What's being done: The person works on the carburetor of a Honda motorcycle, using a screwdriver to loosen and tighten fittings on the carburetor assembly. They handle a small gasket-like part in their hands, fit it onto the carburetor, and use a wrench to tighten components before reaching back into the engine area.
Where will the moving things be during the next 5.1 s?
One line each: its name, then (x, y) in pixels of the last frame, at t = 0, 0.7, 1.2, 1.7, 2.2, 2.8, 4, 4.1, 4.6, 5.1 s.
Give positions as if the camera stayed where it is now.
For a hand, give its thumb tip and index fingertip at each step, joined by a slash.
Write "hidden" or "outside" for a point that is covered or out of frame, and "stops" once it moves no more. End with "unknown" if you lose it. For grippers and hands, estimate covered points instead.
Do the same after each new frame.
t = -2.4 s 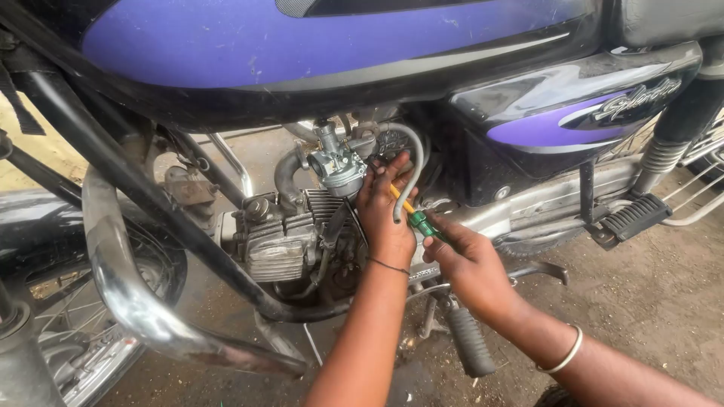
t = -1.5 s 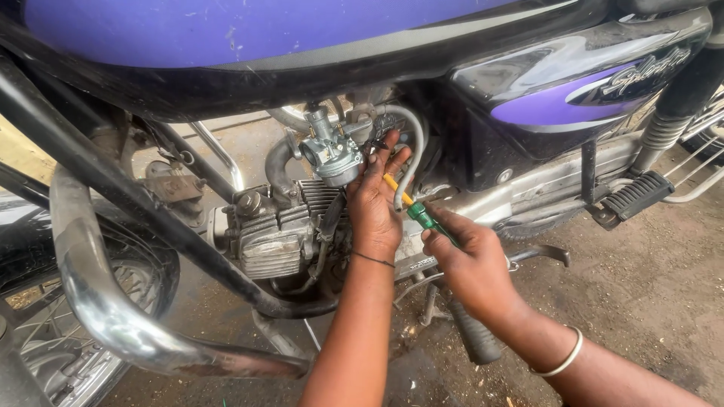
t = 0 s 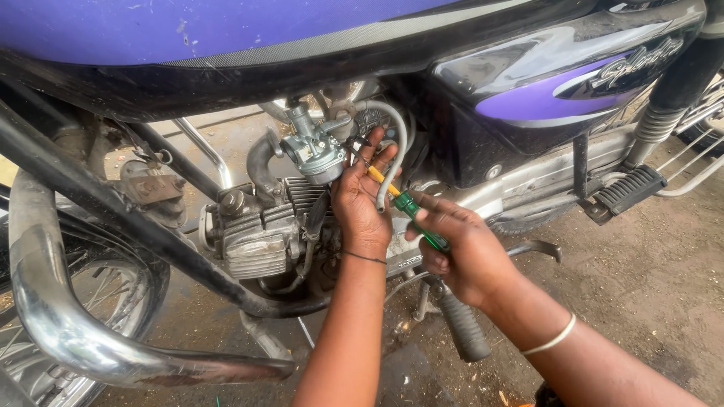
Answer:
green and yellow screwdriver: (405, 203) (408, 198) (405, 198) (405, 200) (406, 192) (419, 191) (409, 166) (399, 165) (380, 180) (390, 174)
silver carburetor with gray hose: (315, 153) (317, 151) (317, 147) (313, 149) (315, 147) (323, 147) (304, 143) (306, 144) (295, 148) (295, 147)
left hand: (360, 158)/(358, 133) (356, 155)/(372, 147) (354, 156)/(358, 139) (348, 162)/(352, 145) (355, 157)/(359, 143) (358, 151)/(362, 146) (340, 150)/(349, 140) (339, 152)/(347, 141) (330, 156)/(335, 147) (330, 155)/(340, 147)
right hand: (420, 220)/(409, 194) (417, 205)/(418, 191) (423, 205)/(421, 208) (403, 220)/(416, 196) (424, 209)/(432, 203) (434, 209)/(440, 209) (412, 190)/(447, 141) (421, 188)/(434, 175) (403, 214)/(396, 200) (399, 205)/(411, 171)

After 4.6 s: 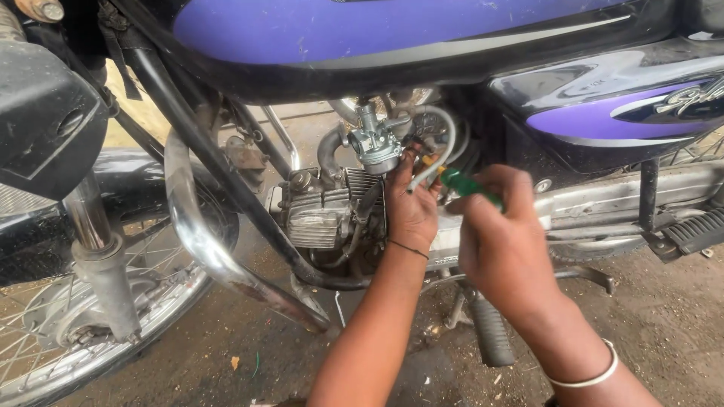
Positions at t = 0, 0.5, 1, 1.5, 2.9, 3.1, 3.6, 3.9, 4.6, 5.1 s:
silver carburetor with gray hose: (374, 146) (375, 145) (372, 144) (372, 145) (359, 141) (368, 146) (368, 135) (382, 137) (371, 147) (371, 146)
left hand: (405, 157)/(410, 149) (405, 155)/(415, 149) (403, 157)/(415, 147) (401, 158)/(410, 149) (403, 149)/(362, 159) (407, 151)/(373, 153) (401, 157)/(394, 146) (406, 164)/(401, 146) (397, 176)/(392, 160) (381, 170)/(377, 152)
right hand: (468, 211)/(463, 196) (465, 203)/(482, 172) (476, 195)/(497, 172) (470, 200)/(473, 188) unknown

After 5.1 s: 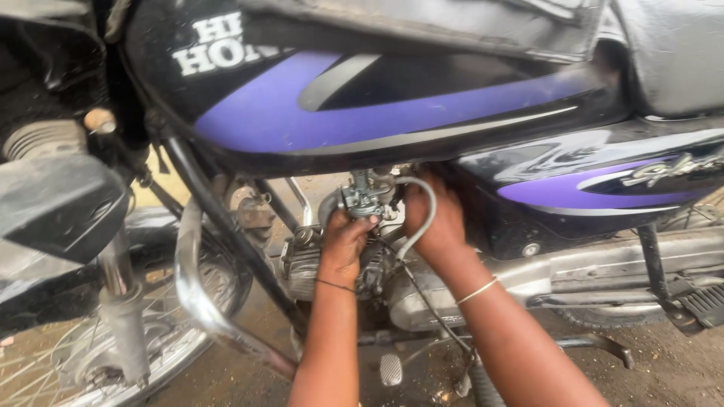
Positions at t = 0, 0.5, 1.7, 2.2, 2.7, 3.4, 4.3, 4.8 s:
silver carburetor with gray hose: (364, 198) (356, 199) (334, 211) (330, 213) (334, 212) hidden hidden hidden
left hand: (372, 219)/(370, 204) (367, 219)/(366, 208) (330, 215)/(341, 213) (323, 211)/(332, 205) (319, 208)/(335, 203) (376, 361)/(357, 330) outside outside
right hand: (415, 201)/(415, 184) (414, 201)/(405, 175) (348, 240)/(384, 194) (349, 238)/(382, 194) (352, 237)/(385, 190) (284, 280)/(281, 249) unknown

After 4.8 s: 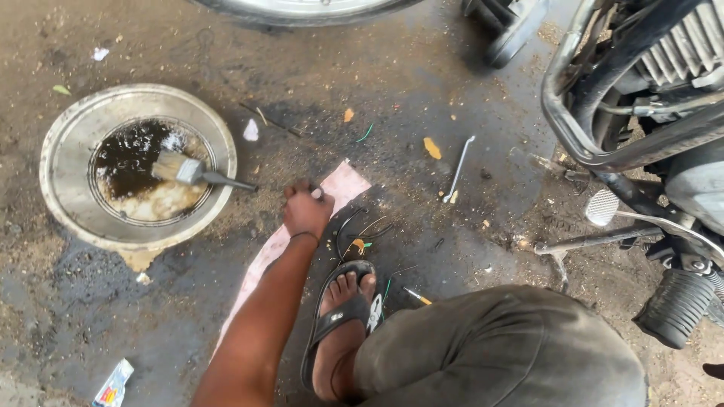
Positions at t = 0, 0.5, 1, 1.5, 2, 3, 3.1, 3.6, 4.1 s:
small dark ring gasket: (317, 193) (503, 338) hidden outside outside outside outside outside outside
left hand: (323, 195)/(306, 187) (465, 356)/(469, 272) unknown

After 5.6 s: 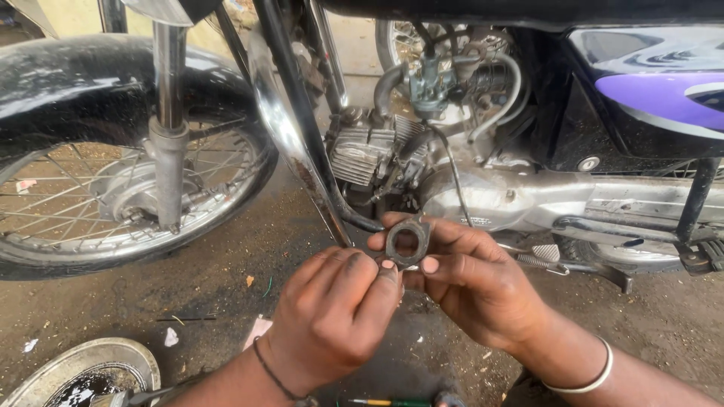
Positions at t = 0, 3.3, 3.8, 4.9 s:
silver carburetor with gray hose: (431, 86) (469, 58) (480, 61) (443, 63)
small dark ring gasket: (406, 243) hidden (454, 61) (418, 67)
left hand: (392, 278)/(383, 271) (270, 292)/(261, 285) (383, 157)/(381, 168) (398, 91)/(391, 86)
right hand: (428, 263)/(391, 221) (454, 93)/(457, 90) (444, 84)/(452, 62) (419, 87)/(423, 61)

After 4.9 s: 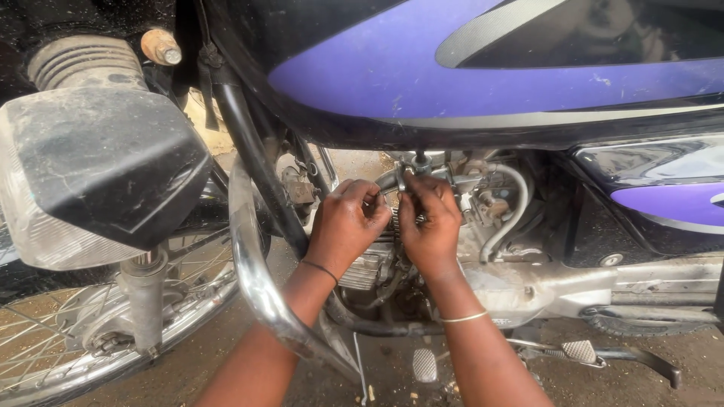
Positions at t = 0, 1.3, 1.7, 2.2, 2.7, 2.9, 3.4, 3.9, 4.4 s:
silver carburetor with gray hose: (427, 177) (428, 182) (428, 180) (438, 184) (439, 189) (441, 187) (442, 178) stops
small dark ring gasket: (402, 179) (402, 181) (402, 181) (411, 179) (420, 174) (425, 170) (425, 164) (425, 165) (427, 178)
left hand: (383, 203)/(376, 196) (383, 198)/(383, 188) (386, 199)/(389, 184) (397, 202)/(414, 182) (407, 201)/(424, 183) (415, 199)/(431, 180) (419, 202)/(430, 180) (419, 195)/(431, 180) (413, 199)/(435, 155)
right hand: (404, 197)/(406, 174) (405, 196)/(418, 180) (407, 196)/(411, 180) (423, 212)/(435, 190) (444, 218)/(470, 208) (436, 212)/(468, 198) (438, 188)/(458, 177) (440, 184)/(463, 183) (436, 189)/(455, 179)

